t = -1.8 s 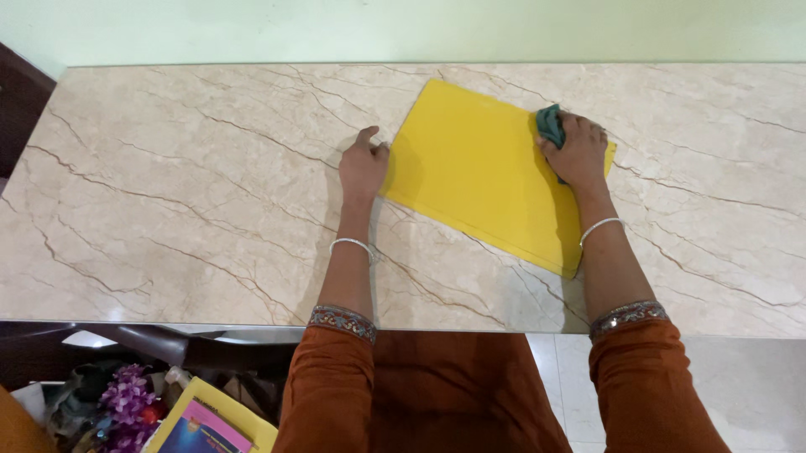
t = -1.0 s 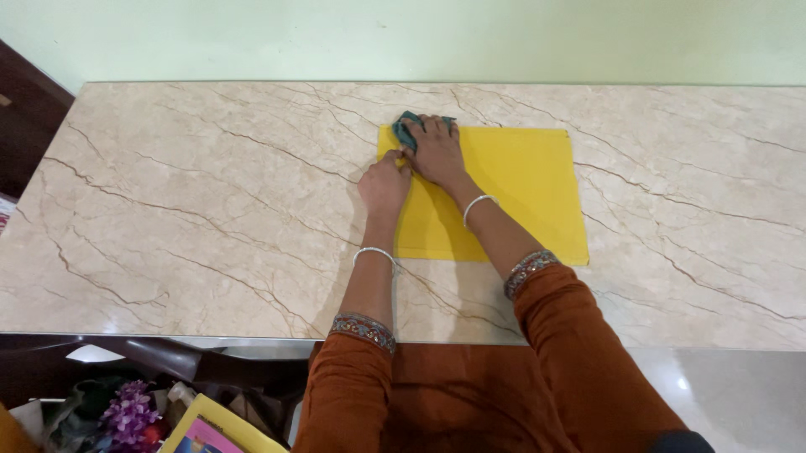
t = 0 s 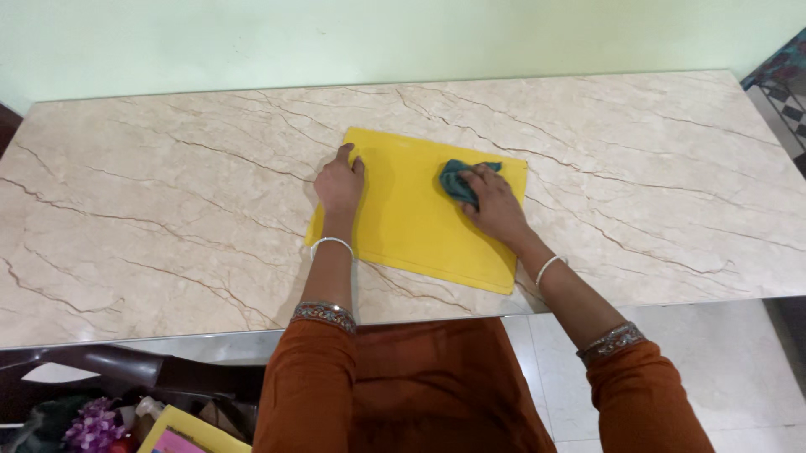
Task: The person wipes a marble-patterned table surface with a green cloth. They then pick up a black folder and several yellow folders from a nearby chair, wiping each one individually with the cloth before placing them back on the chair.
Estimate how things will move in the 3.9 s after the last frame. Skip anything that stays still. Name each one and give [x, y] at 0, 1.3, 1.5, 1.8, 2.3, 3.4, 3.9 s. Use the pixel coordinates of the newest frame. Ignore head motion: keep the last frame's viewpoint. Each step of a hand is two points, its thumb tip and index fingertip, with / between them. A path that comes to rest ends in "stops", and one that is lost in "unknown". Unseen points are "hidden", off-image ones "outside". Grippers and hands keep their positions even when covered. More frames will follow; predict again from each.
yellow folder: [422, 208] [469, 200] [470, 196] [467, 194] [468, 189] [479, 221] [485, 83]
green cloth: [461, 180] [468, 233] [405, 200] [393, 155] [427, 112] [385, 208] [330, 222]
left hand: [364, 160]/[354, 146] [466, 251]/[462, 213] [405, 217]/[392, 183] [397, 166]/[372, 142] [432, 126]/[408, 100] [383, 225]/[365, 200] [333, 236]/[313, 216]
right hand: [463, 205]/[465, 172] [533, 147]/[534, 139] [532, 147]/[535, 141] [534, 151]/[536, 145] [536, 147]/[539, 141] [537, 171]/[549, 163] [581, 167]/[606, 179]

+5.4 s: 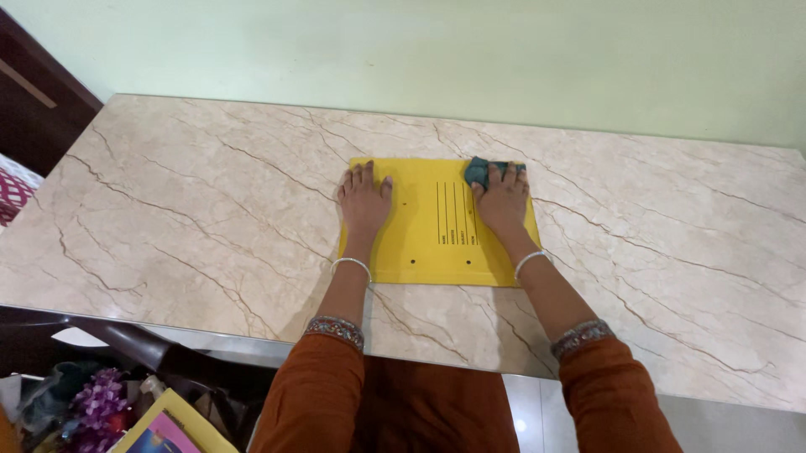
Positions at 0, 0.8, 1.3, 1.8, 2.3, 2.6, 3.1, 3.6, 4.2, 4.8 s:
yellow folder: [438, 220] [437, 225] [444, 227] [437, 222] [430, 249] [432, 265] [411, 264] [427, 253] [456, 269] [437, 262]
green cloth: [485, 172] [485, 172] [377, 242] [510, 248] [507, 303] [471, 303] [406, 223] [325, 223] [501, 206] [496, 212]
left hand: [387, 180]/[368, 161] [373, 174]/[361, 166] [374, 175]/[365, 165] [395, 191]/[378, 173] [419, 228]/[405, 196] [452, 297]/[450, 258] [411, 325]/[417, 299] [422, 309]/[418, 283] [411, 268]/[381, 239] [377, 289]/[353, 272]
right hand: [472, 185]/[491, 164] [478, 186]/[497, 167] [369, 270]/[382, 239] [504, 270]/[521, 245] [500, 326]/[514, 301] [482, 324]/[486, 295] [408, 241]/[415, 213] [338, 237]/[332, 212] [502, 220]/[510, 199] [503, 229]/[512, 210]

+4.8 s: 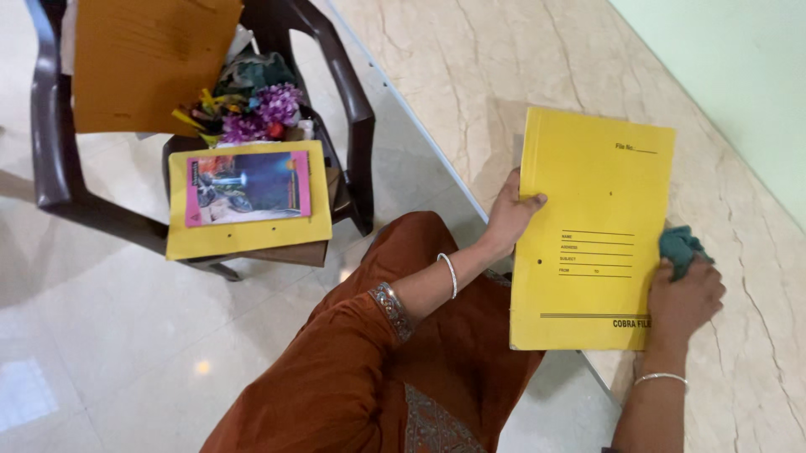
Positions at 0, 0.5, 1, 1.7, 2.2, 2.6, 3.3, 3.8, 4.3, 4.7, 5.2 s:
yellow folder: [592, 229] [374, 114] [191, 95] [302, 101] [174, 79] [114, 54] [156, 78] stops
green cloth: [681, 248] [682, 262] [673, 269] [662, 278] stops
yellow folder: [249, 201] [249, 201] [249, 201] [249, 201] [249, 201] [249, 201] [249, 201] [243, 210] [254, 201] [257, 207] [243, 235]
pink and blue notebook: [248, 187] [248, 187] [248, 187] [248, 187] [248, 187] [248, 187] [248, 187] [248, 202] [259, 197] [259, 200] [246, 203]
left hand: [543, 194]/[537, 165] [299, 151]/[292, 137] [153, 170]/[163, 150] [156, 154]/[148, 136] [48, 133]/[46, 122] [49, 114]/[51, 107] [133, 173]/[108, 184] [194, 223]/[167, 219] [187, 231]/[184, 227] [183, 237]/[181, 229] [160, 270]/[168, 264]
right hand: [664, 266]/[693, 261] [666, 283]/[697, 273] unknown

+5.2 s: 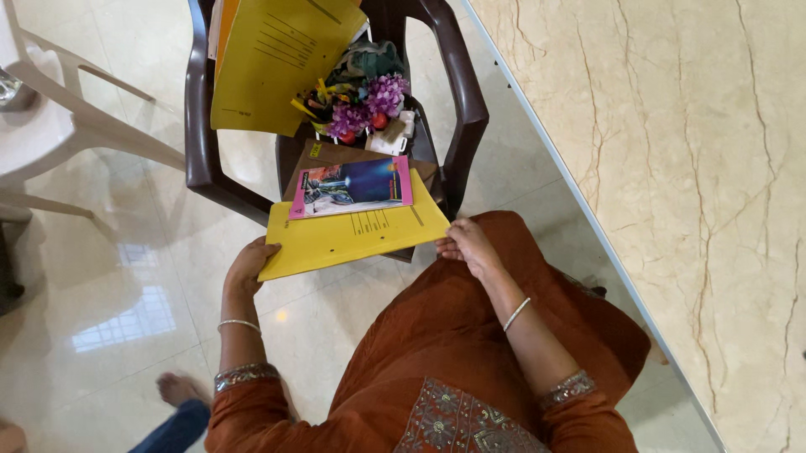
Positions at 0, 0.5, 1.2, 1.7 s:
yellow folder: [355, 229] [332, 291] [742, 241] outside
left hand: [277, 244]/[283, 238] [244, 282]/[246, 266] [597, 134]/[621, 81] outside
right hand: [448, 227]/[446, 230] [453, 293]/[450, 294] [708, 398]/[675, 393] [724, 424]/[693, 402]

